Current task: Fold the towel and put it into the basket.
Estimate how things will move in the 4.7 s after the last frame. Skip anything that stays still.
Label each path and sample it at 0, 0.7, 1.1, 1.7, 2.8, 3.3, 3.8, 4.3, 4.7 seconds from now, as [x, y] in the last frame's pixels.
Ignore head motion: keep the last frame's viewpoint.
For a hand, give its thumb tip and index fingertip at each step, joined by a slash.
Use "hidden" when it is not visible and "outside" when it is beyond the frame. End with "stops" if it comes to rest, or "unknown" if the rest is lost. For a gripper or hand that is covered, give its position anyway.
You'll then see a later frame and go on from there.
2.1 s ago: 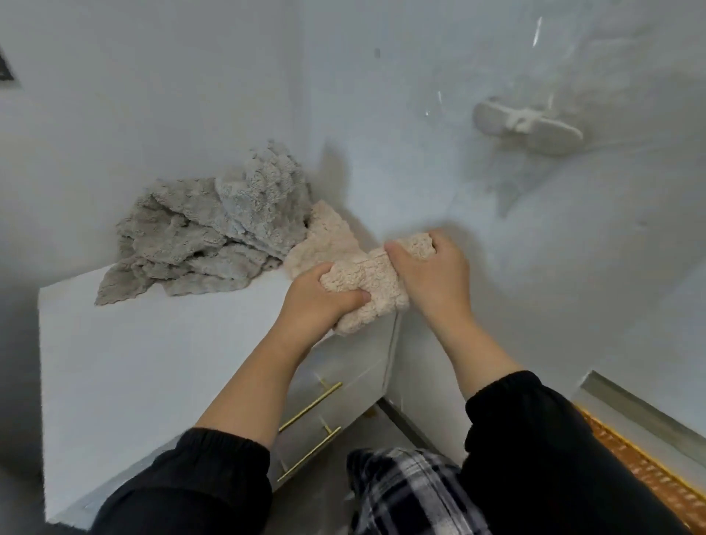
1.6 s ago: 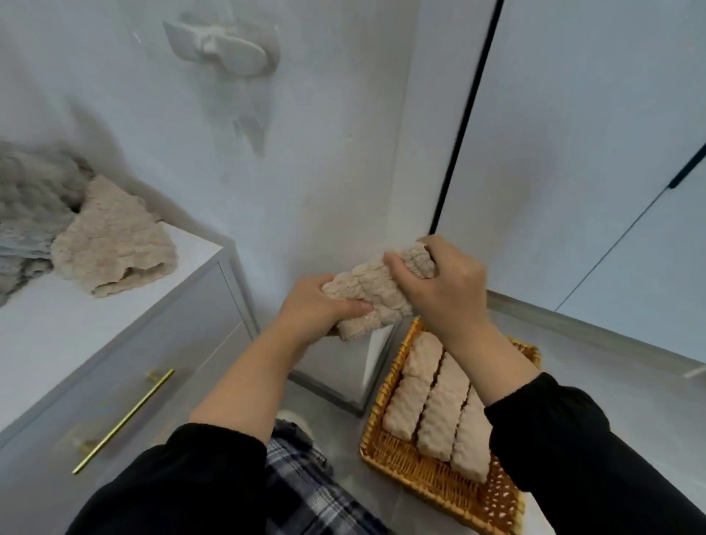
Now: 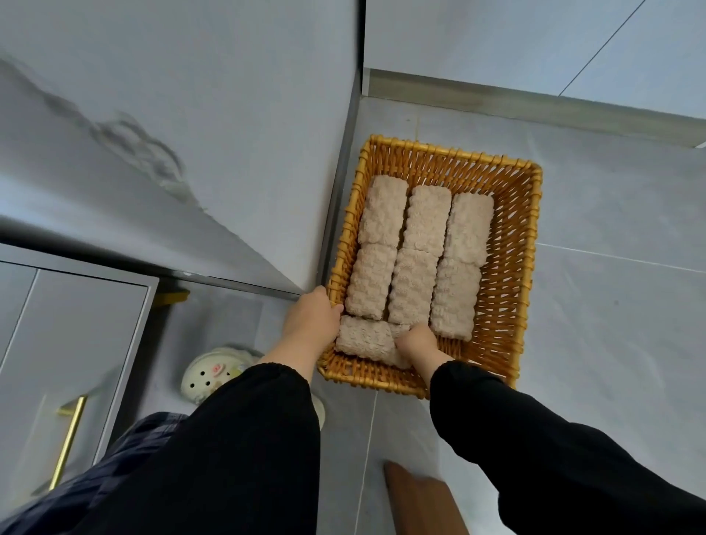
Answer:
beige towel: [374, 341] [357, 342] [376, 349] [376, 349] hidden hidden hidden hidden hidden
left hand: [338, 299]/[330, 304] [332, 301]/[327, 308] [349, 288]/[352, 292] outside outside unknown
right hand: [403, 339]/[405, 340] [364, 343]/[347, 341] [407, 292]/[386, 295] [95, 333]/[21, 372] outside unknown

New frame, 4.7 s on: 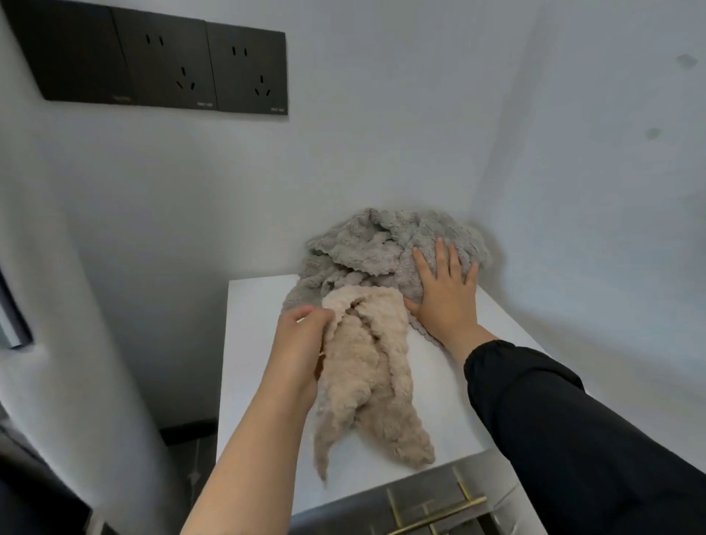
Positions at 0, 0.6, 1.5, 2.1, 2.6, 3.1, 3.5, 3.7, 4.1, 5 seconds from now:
beige towel: [367, 370] [369, 391] [408, 429] [405, 438] [407, 439] [404, 424] [409, 386] [413, 366] [415, 384] [418, 408]
grey towel: [439, 265] [458, 295] stops
left hand: [333, 314]/[329, 313] [360, 336]/[343, 317] [342, 364]/[318, 320] [312, 336]/[311, 352] [300, 337]/[305, 337] [291, 353]/[304, 354] [314, 303]/[322, 301] [310, 292]/[320, 289] [297, 329]/[307, 316] [300, 397]/[310, 385]
right hand: [398, 292]/[418, 244] [378, 347]/[399, 369] [482, 343]/[500, 375] [465, 362]/[471, 377] [480, 361]/[481, 352] [483, 343]/[496, 329] [498, 308]/[490, 311] [516, 295]/[503, 297] [516, 337]/[518, 330] [521, 416]/[514, 416]

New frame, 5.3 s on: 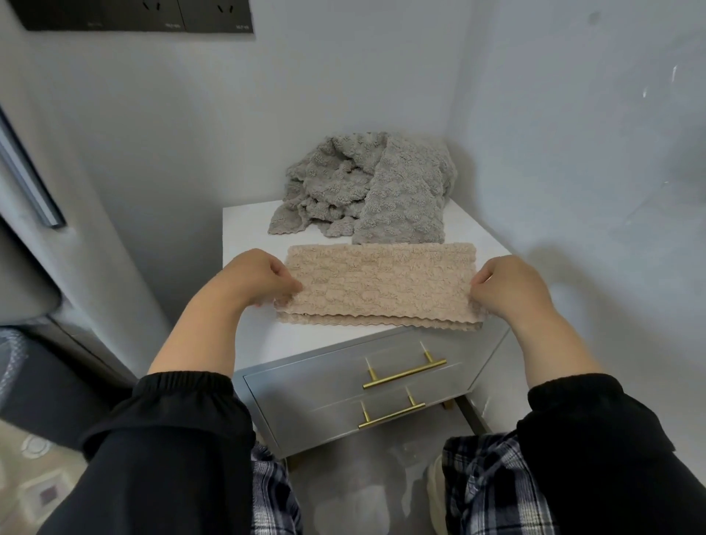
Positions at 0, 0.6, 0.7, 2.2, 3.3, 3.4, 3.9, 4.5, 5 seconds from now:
beige towel: [382, 285] [381, 285] [380, 286] [376, 286] [431, 300] [425, 305] [390, 310] [384, 310] [385, 315]
left hand: [297, 286]/[285, 294] [365, 277]/[357, 244] [365, 278]/[357, 246] [433, 290]/[426, 257] [422, 246]/[419, 252] [417, 240]/[405, 249] [356, 228]/[338, 241] [343, 213]/[345, 231] [351, 268]/[345, 247]
right hand: [486, 283]/[477, 288] [379, 281]/[395, 248] [379, 281]/[394, 248] [464, 279]/[484, 278] [468, 243]/[464, 236] [466, 242]/[464, 238] [419, 226]/[445, 235] [427, 222]/[411, 235] [417, 269]/[421, 262]

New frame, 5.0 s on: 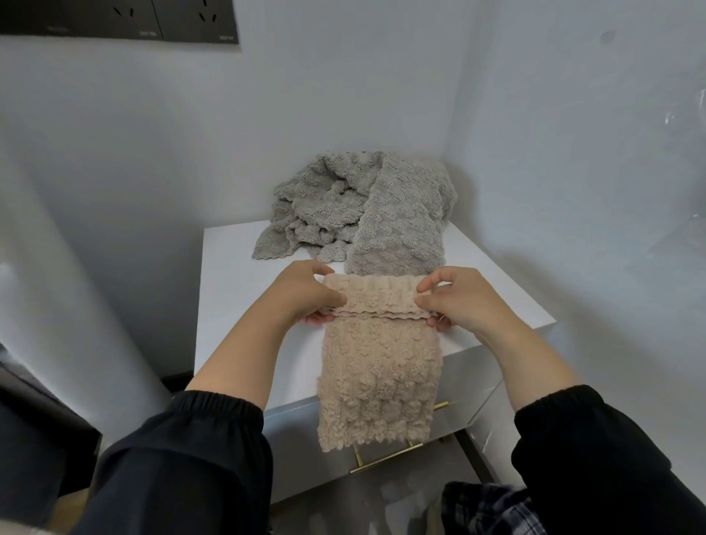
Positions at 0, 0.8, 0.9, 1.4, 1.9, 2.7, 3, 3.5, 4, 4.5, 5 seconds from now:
beige towel: [381, 353] [384, 353] [384, 350] [386, 323] [385, 332] [384, 335] [384, 327] [382, 294] [380, 304] [382, 315] [385, 315]
left hand: [343, 300]/[337, 276] [345, 305]/[338, 299] [344, 305]/[338, 293] [341, 289]/[347, 265] [320, 280]/[353, 276] [347, 316]/[347, 287] [349, 309]/[336, 301] [343, 294]/[346, 276] [361, 278]/[347, 299] [364, 325]/[349, 295] [370, 321]/[357, 300]
right hand: [416, 302]/[421, 294] [420, 312]/[418, 293] [420, 310]/[418, 290] [429, 286]/[422, 271] [440, 289]/[422, 294] [408, 313]/[414, 283] [410, 308]/[412, 292] [421, 293]/[416, 274] [404, 288]/[421, 300] [396, 316]/[408, 284] [388, 319]/[401, 310]

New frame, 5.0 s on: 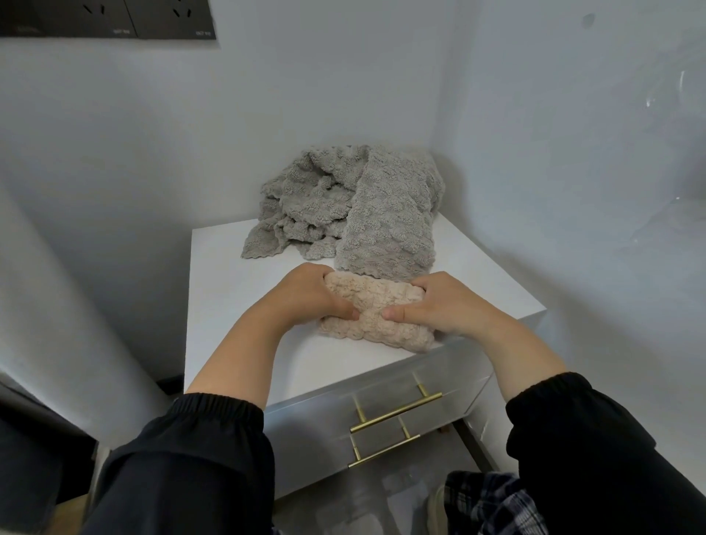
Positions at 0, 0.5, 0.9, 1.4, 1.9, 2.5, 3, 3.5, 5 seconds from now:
beige towel: [375, 310] [401, 283] [515, 307] outside outside outside outside outside hidden
left hand: [360, 317]/[347, 296] [390, 287]/[381, 269] [515, 322]/[510, 296] outside outside outside outside outside [537, 325]/[562, 308]
right hand: [378, 314]/[391, 304] [413, 256]/[415, 262] [544, 265]/[579, 286] outside outside outside outside outside [650, 325]/[625, 309]

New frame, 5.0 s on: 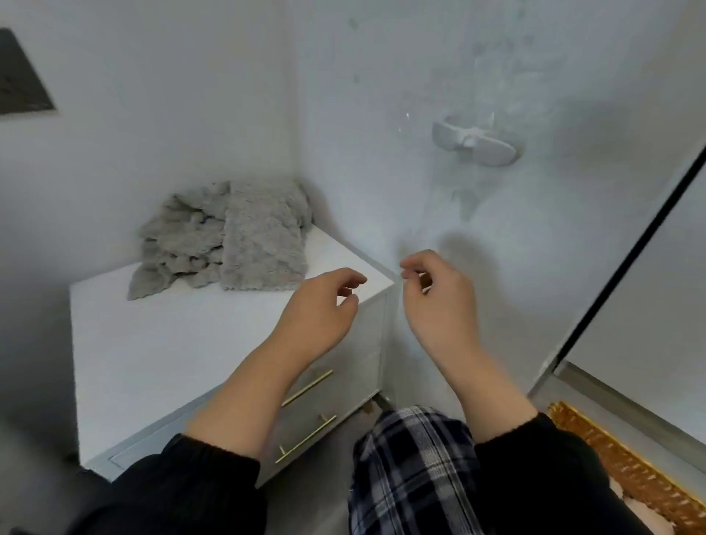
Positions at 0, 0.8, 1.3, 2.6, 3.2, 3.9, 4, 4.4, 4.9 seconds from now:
grey towel: [265, 236] [268, 236] [271, 235] [283, 265] [277, 356] [284, 348] [279, 336] [273, 303] [288, 304]
left hand: [351, 291]/[368, 276] [228, 295]/[210, 261] [234, 291]/[226, 258] [231, 279]/[230, 273] [178, 299]/[161, 284] [174, 297]/[176, 298] [161, 277]/[165, 275] [158, 264]/[159, 262] [192, 293]/[189, 305]
right hand: [412, 273]/[396, 266] [253, 262]/[275, 253] [284, 265]/[281, 261] [281, 212]/[274, 215] [312, 260]/[319, 249] [338, 265]/[343, 268] [323, 247]/[325, 261] [322, 231]/[314, 235] [349, 264]/[339, 259]

